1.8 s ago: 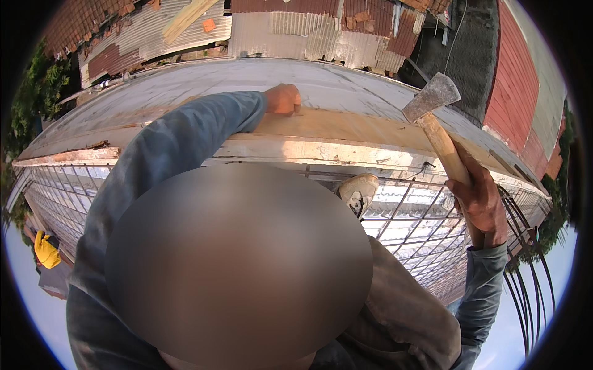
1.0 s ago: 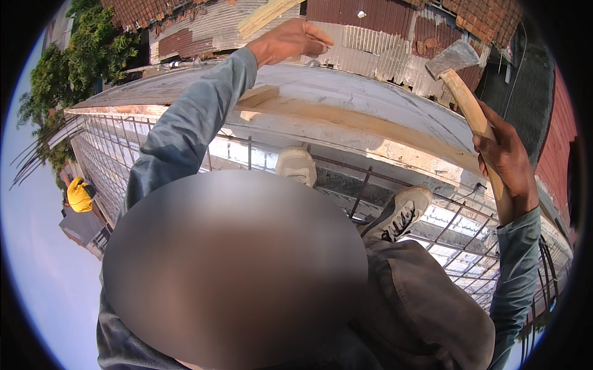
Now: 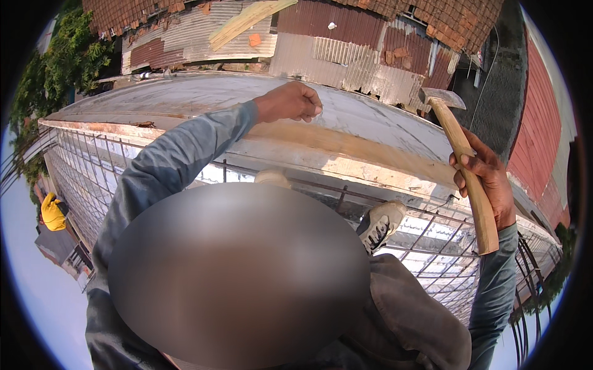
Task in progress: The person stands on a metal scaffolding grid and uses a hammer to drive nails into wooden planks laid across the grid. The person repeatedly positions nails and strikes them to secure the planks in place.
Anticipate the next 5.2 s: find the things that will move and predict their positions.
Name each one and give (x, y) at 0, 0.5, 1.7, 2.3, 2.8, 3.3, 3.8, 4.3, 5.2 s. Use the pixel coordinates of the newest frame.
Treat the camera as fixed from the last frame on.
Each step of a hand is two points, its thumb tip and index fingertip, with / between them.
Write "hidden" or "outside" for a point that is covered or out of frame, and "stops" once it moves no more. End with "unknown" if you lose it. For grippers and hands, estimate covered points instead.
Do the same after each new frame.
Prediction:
hatchet-style hammer with wooden handle: (461, 153) (430, 142) (396, 139) (376, 140) (372, 145) (382, 124) (378, 118) (379, 130) (386, 115)
small metal nail: (319, 113) (331, 135) stops
left hand: (321, 114)/(318, 116) (333, 133)/(330, 135) (330, 134)/(327, 135) (329, 137)/(326, 138) (329, 139)/(327, 139) (328, 139)/(326, 138) (328, 140)/(326, 139) (328, 140)/(324, 138) (296, 170)/(308, 149)
right hand: (463, 160)/(458, 131) (430, 152)/(427, 127) (392, 150)/(389, 128) (373, 140)/(373, 135) (371, 144)/(366, 124) (374, 126)/(374, 105) (372, 128)/(369, 106) (375, 134)/(371, 114) (393, 137)/(395, 129)

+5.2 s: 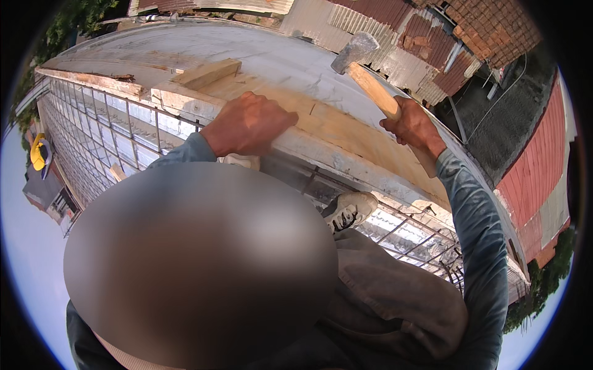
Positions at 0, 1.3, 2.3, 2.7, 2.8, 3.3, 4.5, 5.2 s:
hatchet-style hammer with wooden handle: (383, 99) (390, 78) (370, 104) (379, 97) (394, 81) (364, 120) (374, 112) (374, 106)
right hand: (384, 124)/(389, 116) (385, 109)/(387, 101) (382, 127)/(384, 112) (385, 123)/(386, 112) (386, 112)/(389, 103) (378, 134)/(379, 122) (388, 132)/(387, 121) (386, 130)/(388, 122)

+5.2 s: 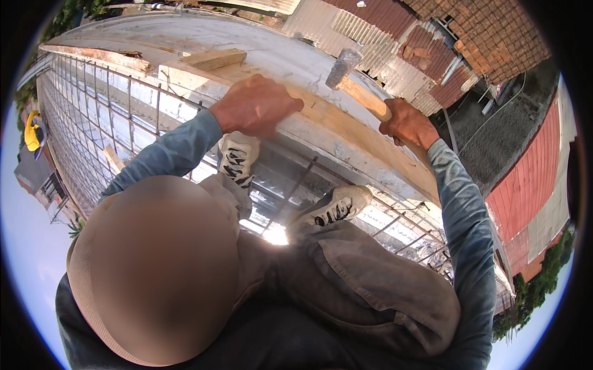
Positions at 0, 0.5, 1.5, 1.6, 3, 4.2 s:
hatchet-style hammer with wooden handle: (375, 105) (380, 100) (364, 116) (368, 110) (380, 99) (505, 147)
left hand: (274, 119)/(289, 106) (271, 124)/(292, 104) (267, 131)/(287, 111) (269, 129)/(289, 109) (272, 126)/(292, 105) (281, 132)/(303, 114)
right hand: (385, 128)/(387, 120) (379, 127)/(382, 119) (373, 138)/(378, 126) (376, 132)/(381, 121) (379, 129)/(383, 121) (491, 148)/(491, 139)

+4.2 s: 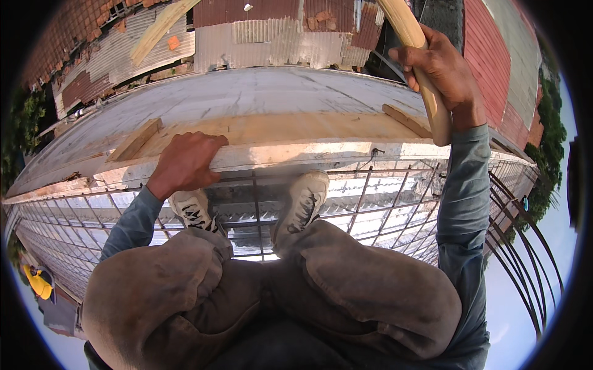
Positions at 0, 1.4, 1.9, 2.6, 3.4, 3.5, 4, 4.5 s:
hatchet-style hammer with wooden handle: (412, 42) (259, 83) (246, 83) (283, 86) (225, 116) (226, 117) (294, 125) (384, 126)
left hand: (211, 172)/(220, 145) (214, 172)/(219, 142) (216, 173)/(218, 142) (217, 167)/(218, 139) (208, 154)/(209, 128) (207, 154)/(209, 127) (212, 162)/(218, 130) (218, 166)/(223, 137)
right hand: (397, 53)/(396, 45) (262, 122)/(263, 108) (242, 122)/(244, 111) (269, 116)/(274, 112) (216, 148)/(223, 148) (219, 151)/(225, 149) (284, 161)/(284, 144) (367, 159)/(370, 144)

